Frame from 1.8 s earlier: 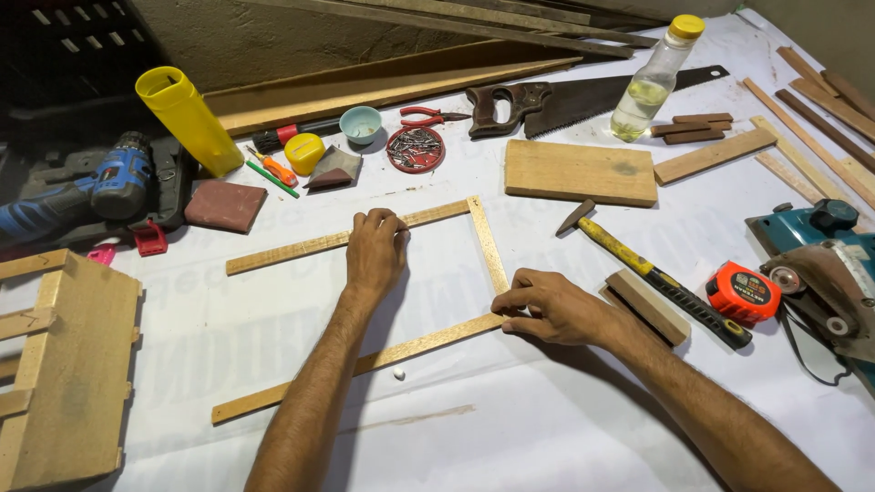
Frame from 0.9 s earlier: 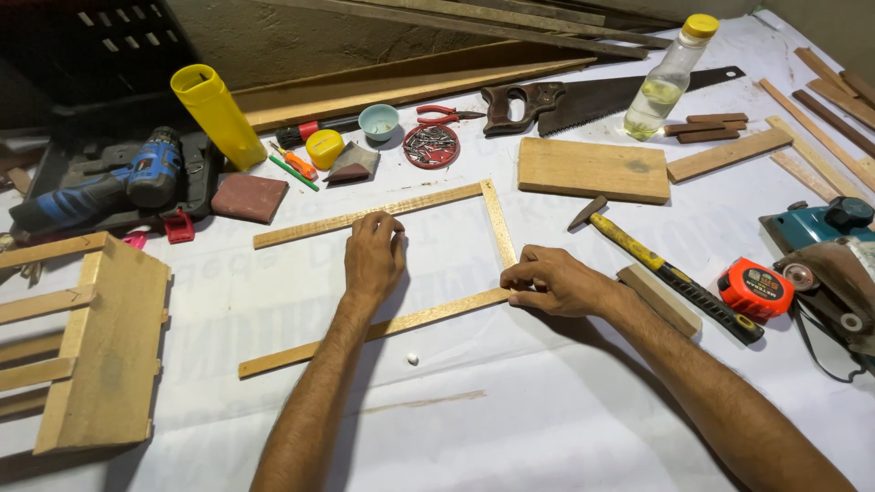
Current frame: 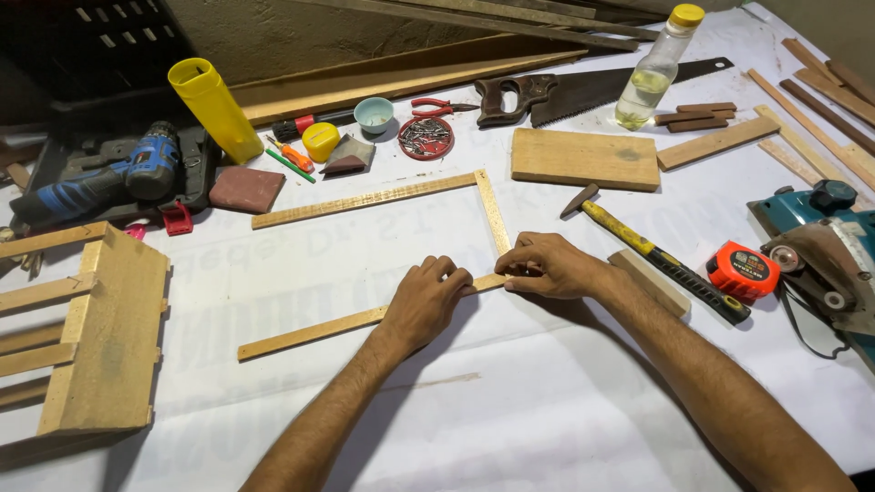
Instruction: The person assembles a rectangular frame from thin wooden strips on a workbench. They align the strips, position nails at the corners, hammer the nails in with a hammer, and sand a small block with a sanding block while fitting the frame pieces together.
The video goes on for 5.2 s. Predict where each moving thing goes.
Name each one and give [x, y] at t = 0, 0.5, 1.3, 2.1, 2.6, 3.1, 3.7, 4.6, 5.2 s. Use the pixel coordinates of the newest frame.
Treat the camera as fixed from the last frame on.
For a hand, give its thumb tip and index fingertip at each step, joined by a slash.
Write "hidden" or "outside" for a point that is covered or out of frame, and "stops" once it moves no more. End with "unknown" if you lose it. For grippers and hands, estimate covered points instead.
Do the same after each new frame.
hammer with yellow and black handle: [651, 251] [651, 251] [651, 251] [649, 245] [644, 237] [668, 214] [593, 260] [552, 257] [577, 247]
left hand: [471, 291]/[462, 286] [468, 290]/[465, 284] [463, 281]/[465, 278] [605, 222]/[612, 214] [633, 210]/[639, 202] [525, 196]/[527, 173] [494, 232]/[493, 231] [508, 258]/[509, 257] [511, 265]/[511, 263]
right hand: [505, 287]/[499, 273] [503, 287]/[497, 273] [504, 292]/[492, 269] [677, 259]/[664, 231] [658, 252]/[652, 224] [664, 223]/[665, 217] [559, 253]/[568, 253] [520, 263]/[540, 250] [556, 244]/[564, 247]

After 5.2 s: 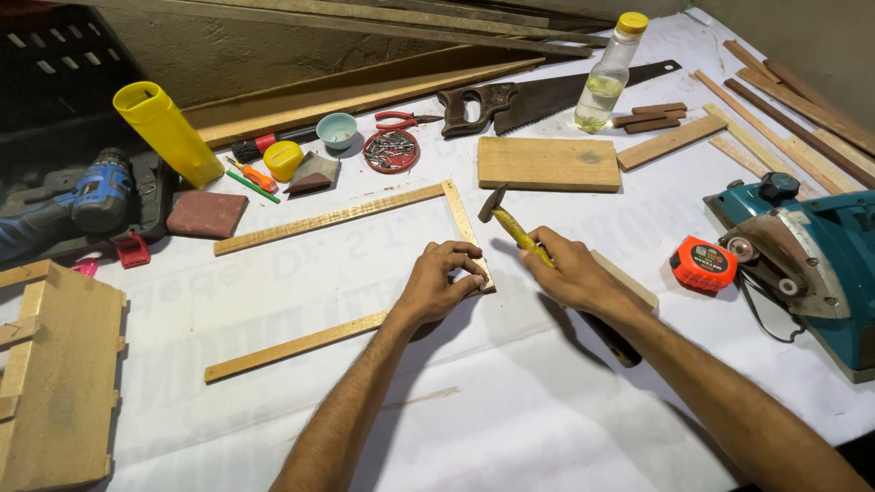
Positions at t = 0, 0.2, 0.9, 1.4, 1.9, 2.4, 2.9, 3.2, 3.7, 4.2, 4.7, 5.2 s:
hammer with yellow and black handle: [545, 260] [559, 279] [550, 299] [565, 274] [548, 293] [543, 294] [560, 292] [600, 259] [609, 267] [603, 271] stops
left hand: [481, 282]/[480, 279] [482, 283]/[482, 282] [486, 288]/[484, 283] [487, 299]/[475, 257] [487, 299]/[475, 253] [489, 296]/[474, 255] [486, 298]/[476, 256] [478, 295]/[475, 259] [456, 235]/[462, 230] [384, 205]/[382, 203] [327, 231]/[322, 226] [510, 223]/[506, 212]
right hand: [523, 259]/[532, 261] [542, 272]/[531, 255] [539, 304]/[515, 272] [545, 282]/[520, 241] [538, 298]/[507, 258] [538, 306]/[507, 269] [542, 295]/[525, 260] [578, 260]/[590, 252] [584, 249]/[594, 233] [493, 212]/[497, 201] [407, 229]/[411, 216] [582, 236]/[585, 218]

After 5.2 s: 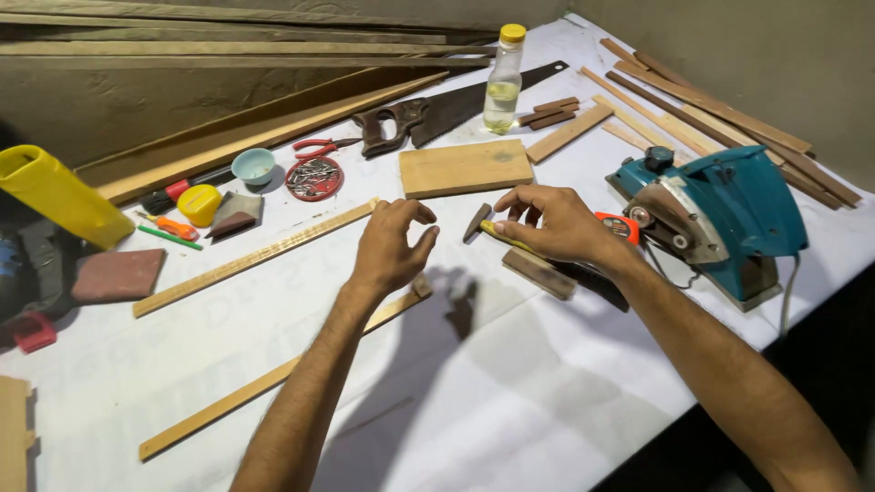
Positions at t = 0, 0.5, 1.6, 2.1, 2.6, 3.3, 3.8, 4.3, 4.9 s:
hammer with yellow and black handle: [544, 257] [547, 238] stops
folded tan sandpaper: [539, 273] [545, 266] [411, 206] [409, 221] [461, 215] [388, 162] [406, 210] [405, 263] [390, 242]
left hand: [433, 230]/[428, 221] [535, 259]/[506, 238] [386, 206]/[389, 208] [368, 248]/[377, 241] [433, 239]/[420, 220] [369, 191]/[370, 176] [388, 239]/[389, 219] [390, 299]/[396, 263] [371, 266]/[380, 238]
right hand: [499, 230]/[499, 213] [540, 247]/[536, 233] [434, 199]/[433, 212] [447, 231]/[440, 224] [483, 213]/[476, 178] [419, 180]/[401, 158] [430, 224]/[414, 206] [441, 284]/[409, 264] [419, 253]/[393, 242]

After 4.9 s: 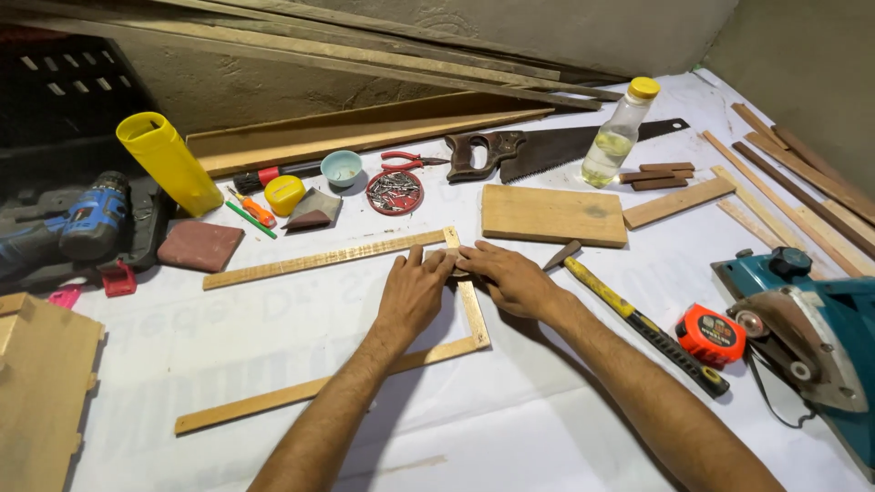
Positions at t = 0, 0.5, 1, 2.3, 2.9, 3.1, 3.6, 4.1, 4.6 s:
folded tan sandpaper: [458, 264] [475, 303] [463, 255] [459, 242] [467, 300] [467, 292] [455, 243] [465, 284] [458, 258]
left hand: [431, 279]/[448, 254] [450, 326]/[465, 297] [436, 270]/[454, 253] [423, 266]/[446, 242] [438, 326]/[454, 298] [453, 322]/[453, 289] [437, 265]/[442, 235] [444, 312]/[449, 292] [424, 277]/[445, 256]
right hand: [483, 279]/[459, 261] [505, 329]/[476, 299] [490, 271]/[462, 250] [493, 254]/[462, 241] [499, 323]/[475, 298] [494, 313]/[474, 287] [470, 259]/[458, 238] [490, 306]/[474, 286] [484, 277]/[460, 258]

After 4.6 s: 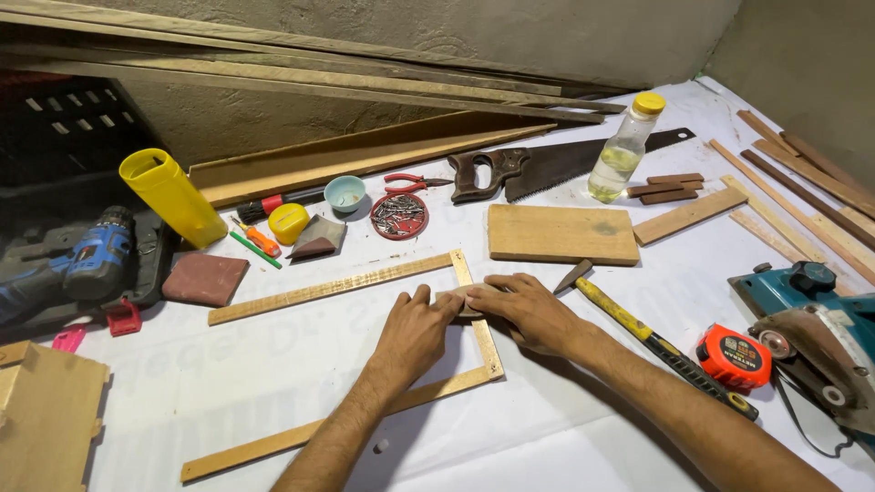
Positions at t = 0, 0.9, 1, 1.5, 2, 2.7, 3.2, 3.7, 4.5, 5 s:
folded tan sandpaper: [468, 302] [483, 347] [480, 330] [483, 234] [415, 230] [417, 275] [491, 305] [474, 325] [466, 318] [478, 327]
left hand: [433, 323]/[453, 299] [460, 375]/[460, 356] [454, 360]/[458, 342] [398, 261]/[402, 236] [211, 307]/[196, 282] [258, 333]/[246, 312] [444, 316]/[433, 288] [455, 344]/[465, 328] [440, 337]/[452, 328] [459, 354]/[465, 338]
right hand: [495, 322]/[470, 302] [519, 368]/[486, 348] [514, 351]/[484, 332] [514, 244]/[499, 230] [446, 212]/[431, 226] [440, 248]/[428, 262] [502, 289]/[498, 288] [506, 347]/[480, 324] [496, 336]/[470, 319] [514, 343]/[484, 326]

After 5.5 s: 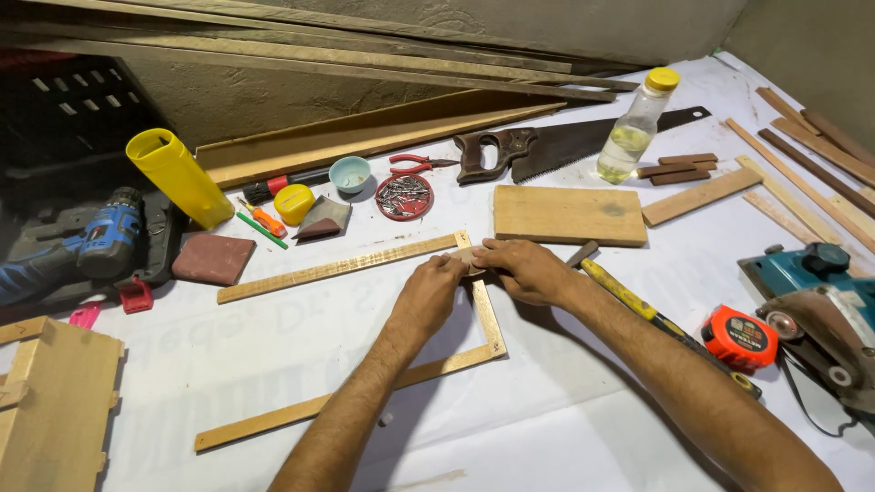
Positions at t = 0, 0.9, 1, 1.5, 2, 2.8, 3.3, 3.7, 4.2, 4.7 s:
folded tan sandpaper: [469, 260] [478, 295] [471, 279] [471, 241] [463, 242] [636, 261] [650, 270] [642, 266] stops
left hand: [446, 284]/[459, 275] [457, 318]/[464, 306] [449, 301]/[460, 289] [442, 233]/[443, 228] [424, 238]/[436, 254] [615, 244]/[602, 233] [639, 243]/[629, 233] [590, 225]/[586, 219] [398, 260]/[397, 256] [188, 388]/[182, 379]
right hand: [497, 274]/[476, 262] [509, 309]/[487, 296] [502, 292]/[480, 281] [493, 237]/[490, 240] [490, 220]/[466, 239] [677, 274]/[673, 271] [688, 269]/[698, 257] [644, 266]/[651, 251] [452, 299]/[454, 277] [299, 385]/[303, 362]

